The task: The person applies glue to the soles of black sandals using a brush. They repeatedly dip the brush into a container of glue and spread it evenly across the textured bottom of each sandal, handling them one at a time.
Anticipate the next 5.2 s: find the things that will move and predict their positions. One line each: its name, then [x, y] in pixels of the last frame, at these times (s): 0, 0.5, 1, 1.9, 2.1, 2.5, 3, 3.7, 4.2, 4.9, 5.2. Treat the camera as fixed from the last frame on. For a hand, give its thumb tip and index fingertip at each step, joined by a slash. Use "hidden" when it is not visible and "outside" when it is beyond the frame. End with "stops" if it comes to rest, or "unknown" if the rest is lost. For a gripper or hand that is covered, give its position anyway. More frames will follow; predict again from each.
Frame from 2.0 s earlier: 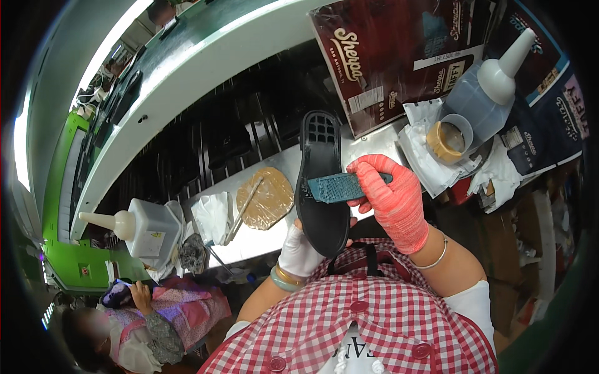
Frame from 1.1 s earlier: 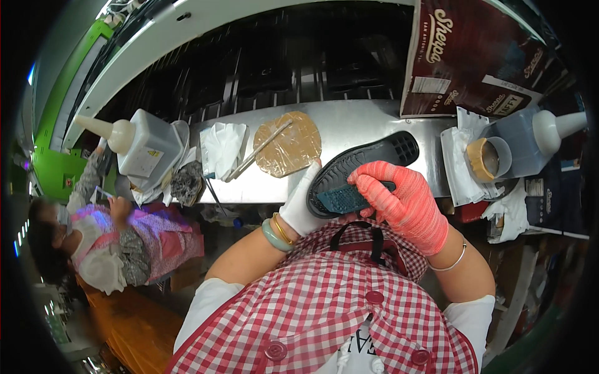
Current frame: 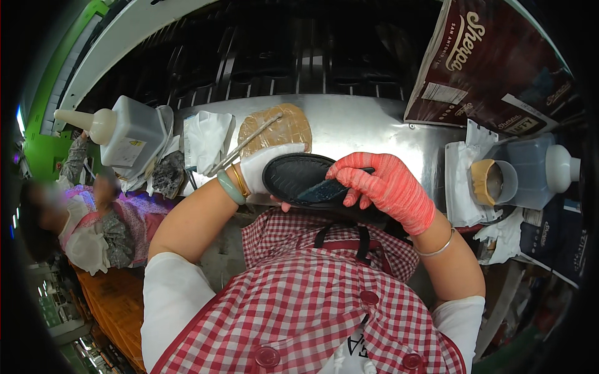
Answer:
teal glue brush: [329, 188] [360, 190] [389, 204] [510, 222] [504, 198] [505, 192] [515, 201] [505, 195] [500, 199] [407, 205] [380, 225]
black sandal sole: [316, 181] [324, 184] [329, 184] [337, 93] outside outside outside outside hidden hidden hidden
black sandal sole: hidden hidden hidden hidden hidden outside [108, 0] [338, 178] [357, 166] [365, 173] [357, 155]
left hand: [299, 151]/[314, 176] [294, 160]/[305, 159] [302, 153]/[318, 173] [210, 136]/[301, 119] unknown
right hand: [341, 173]/[334, 175] [374, 174]/[364, 178] [416, 210]/[406, 201] [491, 294]/[521, 260] [491, 272]/[516, 236] [508, 234]/[515, 219] [530, 208]/[526, 202] [521, 194]/[515, 190] [521, 205]/[514, 200] [437, 196]/[422, 189] [404, 217]/[394, 210]

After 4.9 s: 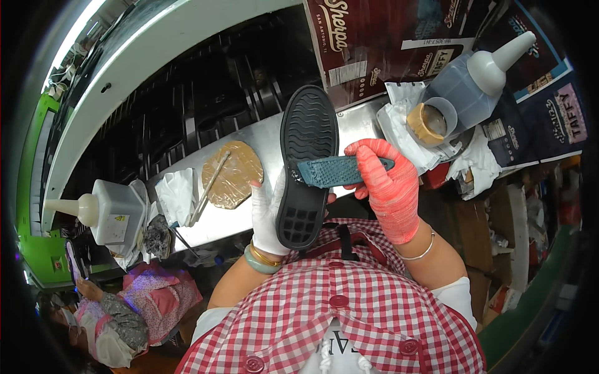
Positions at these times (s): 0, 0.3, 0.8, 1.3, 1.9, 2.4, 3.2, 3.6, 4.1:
teal glue brush: [341, 170] [326, 196] [312, 216] [288, 222] [284, 221] [356, 202] [448, 129] [359, 160] [327, 174]
black sandal sole: [307, 166] [295, 156] [300, 170] [304, 203] [303, 224] [310, 212] [284, 174] [295, 152] [294, 151]
left hand: [245, 182]/[301, 161] [243, 174]/[289, 150] [250, 172]/[300, 156] [262, 171]/[320, 179] [265, 169]/[322, 202] [270, 175]/[308, 188] [254, 190]/[284, 182] [264, 176]/[304, 161] [260, 186]/[309, 161]
right hand: [361, 150]/[349, 153] [341, 180]/[333, 180] [325, 202]/[318, 198] [285, 201]/[288, 204] [280, 210]/[284, 212] [383, 182]/[376, 185] [464, 118]/[457, 120] [392, 136]/[371, 138] [351, 155]/[335, 155]

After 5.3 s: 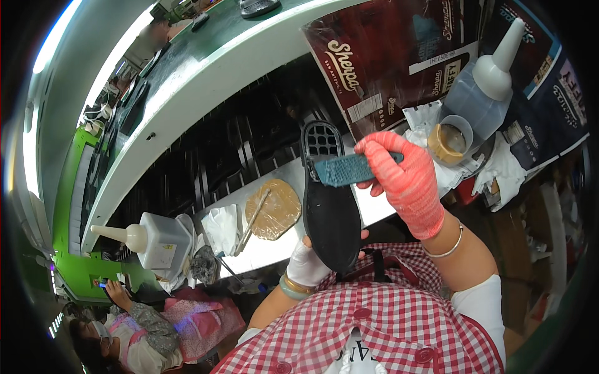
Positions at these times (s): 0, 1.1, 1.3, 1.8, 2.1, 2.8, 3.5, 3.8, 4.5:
teal glue brush: [353, 168] [326, 237] [313, 237] [299, 227] [313, 220] [357, 215] [343, 232] [421, 155] [443, 144]
black sandal sole: [329, 194] [343, 204] [347, 219] [326, 226] [330, 227] [328, 228] [339, 229] [329, 190] [221, 27]
black sandal sole: hidden hidden hidden hidden hidden hidden hidden [117, 115] [138, 89]
left hand: [305, 239]/[342, 208] [294, 214]/[325, 203] [299, 210]/[333, 213] [301, 226]/[318, 219] [298, 205]/[315, 216] [299, 231]/[304, 207] [293, 216]/[316, 222] [282, 217]/[310, 206] [155, 89]/[137, 89]
right hand: [368, 145]/[360, 151] [331, 223]/[327, 224] [312, 221]/[312, 224] [302, 212]/[302, 216] [315, 204]/[315, 209] [365, 200]/[363, 204] [371, 255]/[361, 237] [461, 201]/[453, 166] [464, 176]/[464, 156]

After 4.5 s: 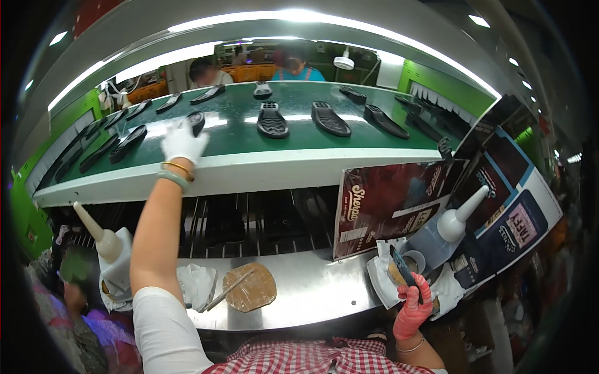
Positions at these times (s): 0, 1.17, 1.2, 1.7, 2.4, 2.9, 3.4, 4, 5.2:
teal glue brush: [403, 268] [421, 267] [422, 267] [399, 283] [341, 298] [331, 310] [331, 318] [316, 319] [391, 279]
black sandal sole: [193, 125] [305, 298] [305, 298] [312, 295] [317, 291] [313, 279] [320, 291] [318, 329] [303, 270]
left hand: [204, 135]/[188, 121] [289, 324]/[288, 308] [288, 320]/[290, 308] [291, 300]/[309, 298] [281, 291]/[312, 288] [278, 278]/[309, 273] [285, 282]/[321, 283] [300, 288]/[334, 310] [280, 287]/[291, 269]
right hand: [414, 289]/[416, 277] [432, 259]/[427, 260] [431, 259]/[427, 261] [418, 273]/[409, 274] [355, 286]/[345, 288] [345, 300]/[336, 300] [340, 309]/[333, 309] [314, 308]/[314, 312] [411, 269]/[403, 271]

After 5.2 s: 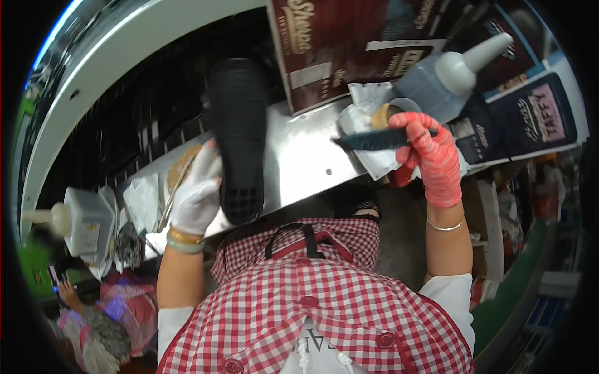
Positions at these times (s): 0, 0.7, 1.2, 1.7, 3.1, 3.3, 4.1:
teal glue brush: [379, 139] [413, 131] [280, 176] [282, 186] [286, 193] [278, 210] [237, 210]
black sandal sole: [239, 140] [243, 170] [240, 152] [242, 154] [257, 161] [259, 162] [274, 198]
left hand: [210, 174]/[226, 143] [218, 194]/[247, 184] [213, 204]/[254, 168] [217, 216]/[261, 176] [223, 203]/[266, 179] [219, 193]/[261, 177] [225, 182]/[260, 192]
right hand: [410, 126]/[396, 128] [432, 120]/[423, 124] [309, 158]/[293, 152] [306, 173]/[290, 166] [303, 175]/[291, 176] [292, 194]/[282, 195] [237, 195]/[238, 196]

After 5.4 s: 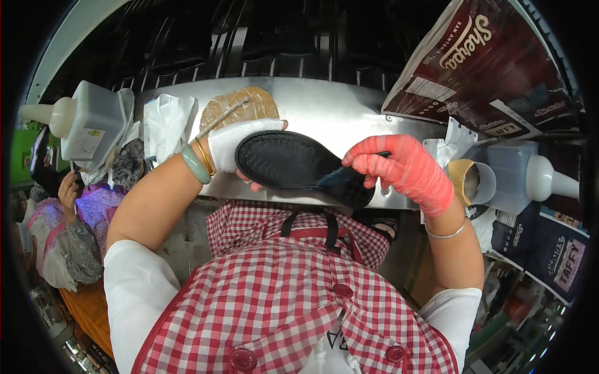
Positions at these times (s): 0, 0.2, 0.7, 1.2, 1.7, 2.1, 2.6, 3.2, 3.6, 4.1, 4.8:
teal glue brush: [344, 174] [368, 186] [320, 216] [485, 224] [482, 209] [491, 198] [489, 213] [490, 227] [486, 230] [474, 224] [490, 244]
black sandal sole: [304, 166] [304, 167] [306, 182] [319, 158] hidden hidden hidden hidden hidden hidden hidden
thin metal tweezers: [221, 120] [221, 120] [221, 120] [221, 120] [221, 120] [221, 120] [221, 120] [221, 120] [218, 110] [218, 99] [443, 155]
left hand: [277, 120]/[283, 167] [276, 128]/[286, 165] [289, 143]/[296, 185] [249, 177]/[298, 180] unknown
right hand: [361, 162]/[351, 164] [393, 179]/[384, 176] [344, 255]/[335, 238] [468, 287]/[490, 257] [467, 261]/[486, 239] [493, 227]/[496, 213] [501, 224]/[498, 215] [495, 247]/[497, 234] [487, 256]/[492, 239] [477, 252]/[481, 235] [485, 266]/[492, 251]

